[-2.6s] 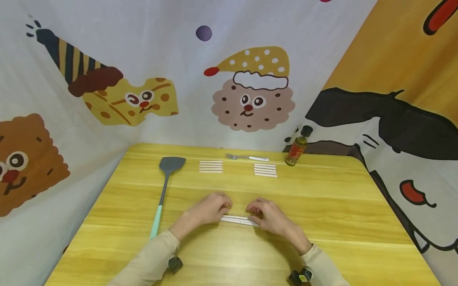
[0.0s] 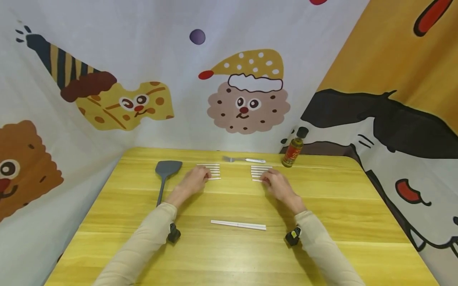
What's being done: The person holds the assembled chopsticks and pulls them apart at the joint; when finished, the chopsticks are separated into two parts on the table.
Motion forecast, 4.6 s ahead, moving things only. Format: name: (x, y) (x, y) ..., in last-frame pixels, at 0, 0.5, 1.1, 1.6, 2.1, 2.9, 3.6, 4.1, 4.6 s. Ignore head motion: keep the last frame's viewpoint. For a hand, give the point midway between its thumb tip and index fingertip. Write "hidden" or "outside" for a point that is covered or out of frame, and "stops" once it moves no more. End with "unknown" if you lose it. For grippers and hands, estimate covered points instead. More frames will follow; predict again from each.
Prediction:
white chopstick tip half: (225, 222) (225, 222) (225, 222) (225, 222) (225, 222) (231, 217) (211, 197) (198, 184) (207, 182)
white chopstick handle half: (252, 225) (252, 225) (252, 225) (252, 225) (252, 225) (249, 219) (266, 201) (276, 189) (264, 184)
left hand: (209, 180) (209, 178) (208, 178) (209, 180) (226, 206) (230, 218) unknown
right hand: (263, 181) (263, 180) (263, 181) (258, 193) (248, 220) (248, 219) unknown

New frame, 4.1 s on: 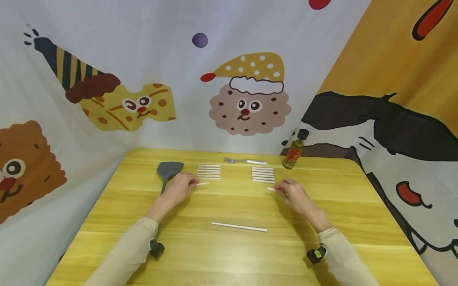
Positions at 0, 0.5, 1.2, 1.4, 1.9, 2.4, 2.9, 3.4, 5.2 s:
white chopstick tip half: (200, 184) (209, 183) stops
white chopstick handle half: (277, 191) (265, 185) stops
white chopstick tip half: (225, 225) (225, 225) (225, 225) (225, 225) (225, 225) (225, 225) (225, 225) (229, 225) (176, 189)
white chopstick handle half: (253, 229) (253, 229) (253, 229) (253, 229) (253, 229) (253, 229) (251, 228) (250, 227) (315, 205)
left hand: (198, 185) (207, 184) (208, 183) (209, 183) (209, 182) (211, 188) (225, 218) (230, 226) (179, 192)
right hand: (278, 190) (263, 185) (261, 184) (261, 184) (261, 184) (259, 197) (251, 225) (249, 226) (313, 205)

